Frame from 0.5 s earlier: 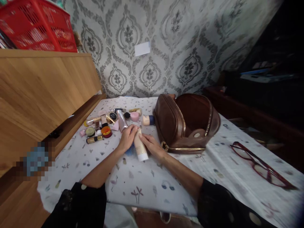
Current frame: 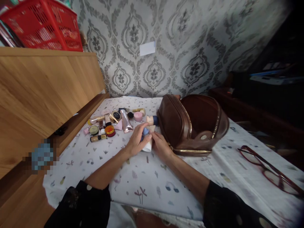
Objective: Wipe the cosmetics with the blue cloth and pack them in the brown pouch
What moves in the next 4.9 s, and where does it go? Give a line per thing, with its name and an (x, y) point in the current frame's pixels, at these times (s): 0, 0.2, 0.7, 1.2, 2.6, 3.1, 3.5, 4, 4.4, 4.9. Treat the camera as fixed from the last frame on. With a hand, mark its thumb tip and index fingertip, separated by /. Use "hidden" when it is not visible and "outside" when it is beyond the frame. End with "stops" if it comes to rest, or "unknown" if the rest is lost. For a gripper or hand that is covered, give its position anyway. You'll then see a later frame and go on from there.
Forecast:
blue cloth: (145, 132) (141, 130) (142, 130) (133, 136) (100, 133) (100, 133) (94, 144) (97, 141) (98, 140) (95, 144)
cream tube with white cap: (149, 139) (147, 136) (149, 127) (147, 131) (147, 134) stops
amber jar with gold lid: (110, 130) (110, 130) (110, 130) (110, 130) (114, 139) (128, 133) stops
dark red bottle with white cap: (102, 128) (102, 128) (102, 128) (102, 128) (102, 128) (102, 128) (108, 130) (111, 131) stops
left hand: (150, 135)/(150, 124) (144, 129)/(145, 125) (149, 136)/(147, 123) (140, 128)/(139, 128) (111, 123)/(109, 125) (105, 119)/(106, 123) (105, 136)/(106, 126) (107, 132)/(107, 128) (108, 129)/(105, 129) (105, 136)/(104, 129)

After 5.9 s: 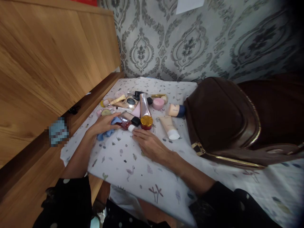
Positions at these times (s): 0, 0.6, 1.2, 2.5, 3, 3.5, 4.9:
blue cloth: (108, 131) (107, 131) (106, 132) (175, 130) (154, 144) (159, 138) (156, 153)
dark red bottle with white cap: (126, 125) (125, 124) (124, 128) hidden (168, 135) (173, 137) (176, 148)
left hand: (121, 126)/(122, 113) (118, 123)/(119, 111) (119, 119)/(120, 118) (178, 132)/(181, 126) (166, 115)/(163, 124) (168, 124)/(167, 119) (171, 127)/(171, 135)
right hand: (139, 143)/(131, 138) (139, 142)/(132, 138) (137, 139)/(132, 139) (188, 127)/(159, 123) (164, 136)/(155, 125) (169, 132)/(164, 124) (171, 133)/(168, 130)

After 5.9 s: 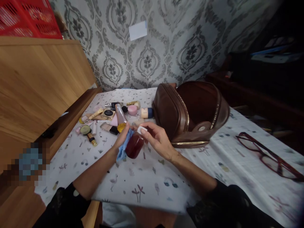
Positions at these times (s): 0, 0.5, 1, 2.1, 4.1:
blue cloth: (123, 149) (126, 147) (127, 144) (178, 121) (170, 123)
dark red bottle with white cap: (135, 143) (136, 132) (141, 128) (206, 94) hidden
left hand: (131, 119)/(138, 131) (126, 117)/(136, 122) (133, 109)/(136, 117) (193, 73)/(192, 89) (178, 101)/(182, 100)
right hand: (139, 130)/(137, 129) (144, 126)/(145, 125) (157, 132)/(152, 122) (249, 91)/(238, 86) (194, 91)/(184, 94)

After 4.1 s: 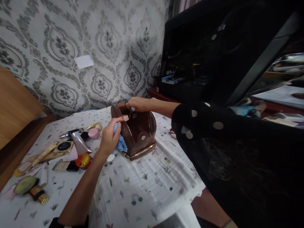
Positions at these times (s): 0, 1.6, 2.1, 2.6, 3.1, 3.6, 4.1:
blue cloth: (120, 142) (120, 143) (120, 143) (120, 142) (111, 142) (85, 160) (87, 159)
cream tube with white cap: (111, 156) (111, 156) (111, 156) (111, 156) (111, 156) (111, 156) (105, 150)
left hand: (120, 123)/(125, 120) (121, 124)/(125, 121) (120, 123)/(125, 121) (120, 123)/(125, 121) (108, 122)/(110, 121) (79, 141)/(80, 140) (85, 144)/(87, 145)

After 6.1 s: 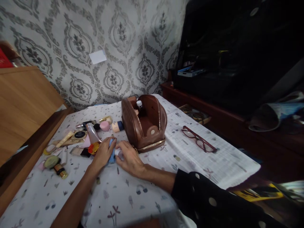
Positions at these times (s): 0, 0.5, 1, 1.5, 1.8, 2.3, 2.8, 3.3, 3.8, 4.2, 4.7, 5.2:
blue cloth: (112, 154) (109, 158) (104, 160) (107, 158) (107, 163) (100, 160) (93, 165) (95, 163) (101, 159) (105, 155) (83, 153) (81, 162)
cream tube with white cap: (119, 153) (114, 155) (107, 150) (113, 155) (115, 157) (109, 150) (110, 151) (110, 151) (108, 148) (113, 142) stops
left hand: (116, 139)/(117, 141) (114, 138)/(112, 148) (108, 135)/(109, 143) (101, 133)/(109, 137) (108, 134)/(111, 144) (97, 130)/(102, 141) (103, 135)/(102, 145) (98, 131)/(104, 140) unknown
right hand: (118, 156)/(115, 151) (116, 155)/(112, 153) (109, 154)/(112, 146) (115, 143)/(113, 151) (115, 144)/(111, 153) (116, 142)/(111, 146) (118, 141)/(112, 148) (117, 141)/(112, 141) (115, 144)/(112, 141) (116, 151)/(109, 141) (114, 152)/(107, 144) (114, 152)/(108, 145)

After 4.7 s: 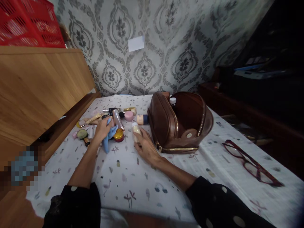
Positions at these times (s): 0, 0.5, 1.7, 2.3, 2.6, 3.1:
blue cloth: (109, 135) (107, 142) (120, 147) (141, 135) (126, 149) (122, 147)
amber jar with gold lid: (119, 136) (120, 135) (134, 137) (141, 145) (139, 140) (134, 142)
left hand: (113, 120)/(112, 123) (121, 137)/(121, 129) (136, 138)/(134, 136) (143, 135)/(146, 129) (138, 133)/(142, 128) (132, 126)/(132, 128)
right hand: (136, 143)/(131, 133) (137, 143)/(132, 134) (132, 145)/(132, 132) (129, 146)/(131, 130) (128, 149)/(131, 135) (130, 150)/(130, 136)

